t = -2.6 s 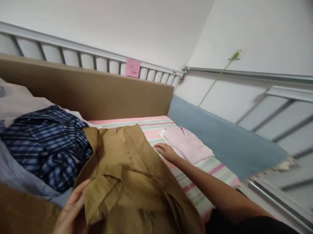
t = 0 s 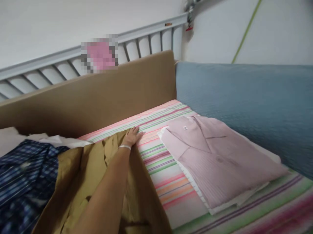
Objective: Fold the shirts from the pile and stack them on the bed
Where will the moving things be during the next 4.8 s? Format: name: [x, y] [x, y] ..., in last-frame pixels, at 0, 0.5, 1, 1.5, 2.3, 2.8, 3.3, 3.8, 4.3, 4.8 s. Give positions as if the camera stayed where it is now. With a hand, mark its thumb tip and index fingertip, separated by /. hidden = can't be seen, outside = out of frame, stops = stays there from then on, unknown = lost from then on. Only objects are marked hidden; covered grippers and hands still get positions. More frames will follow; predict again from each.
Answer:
mustard brown blouse: [117, 192] outside outside outside outside outside outside [117, 219] [116, 231] outside
left hand: [142, 132]/[139, 126] [84, 214]/[80, 202] outside outside outside [118, 146]/[120, 147] unknown

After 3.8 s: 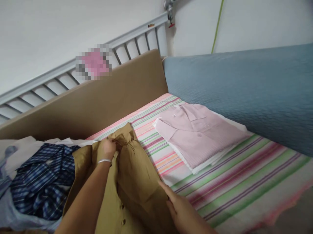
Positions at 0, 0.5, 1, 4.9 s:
mustard brown blouse: [125, 192] [125, 200] [121, 229] [120, 183]
left hand: [115, 142]/[115, 141] [115, 143]/[111, 137] [137, 219]/[137, 202] unknown
right hand: [167, 203]/[157, 180] [166, 201]/[157, 184] [171, 206]/[163, 188] [92, 154]/[93, 147]

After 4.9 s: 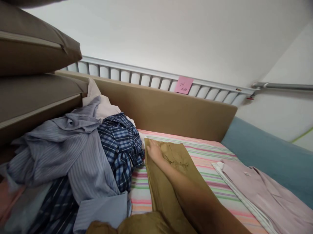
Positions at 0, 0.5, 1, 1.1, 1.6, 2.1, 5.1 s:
mustard brown blouse: [171, 198] [174, 224] [186, 225] [181, 222] [173, 230] [167, 223] [158, 212]
right hand: [149, 146]/[150, 140] [143, 160]/[140, 155] outside outside [282, 198]/[262, 190] [257, 220]/[253, 219] outside

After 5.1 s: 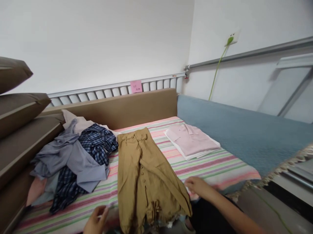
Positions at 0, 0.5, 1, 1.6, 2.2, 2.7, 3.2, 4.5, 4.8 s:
mustard brown blouse: [146, 179] [146, 179] [145, 176] [150, 189] [150, 194] [155, 203] [147, 177] stops
left hand: [113, 207]/[109, 208] [122, 148]/[121, 152] [126, 137]/[125, 137] [121, 163]/[122, 162] [135, 158]/[134, 151] [126, 156]/[126, 152] [123, 138]/[120, 138] [122, 207]/[128, 203] [124, 204]/[128, 197]
right hand: [182, 185]/[186, 188] [155, 138]/[156, 140] [143, 131]/[144, 132] [157, 151]/[155, 151] [140, 158]/[138, 152] [151, 148]/[149, 144] [146, 130]/[147, 129] [176, 183]/[170, 184] [170, 176]/[168, 176]

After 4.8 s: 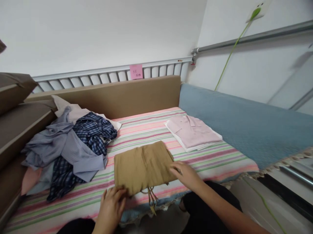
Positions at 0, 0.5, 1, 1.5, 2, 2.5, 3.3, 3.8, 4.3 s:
mustard brown blouse: [144, 167] [145, 166] [145, 170] [136, 139] [144, 168] stops
left hand: [122, 194]/[127, 187] [137, 179]/[135, 167] [122, 158]/[122, 159] [113, 141]/[112, 138] [113, 193]/[118, 188] [116, 179]/[114, 181] [118, 173]/[116, 179] [113, 173]/[112, 178] [112, 172]/[114, 177]
right hand: [171, 168]/[168, 167] [154, 170]/[153, 160] [161, 148]/[160, 148] [159, 129]/[158, 127] [173, 169]/[167, 168] [171, 164]/[170, 163] [172, 160]/[170, 161] [167, 155]/[167, 158] unknown

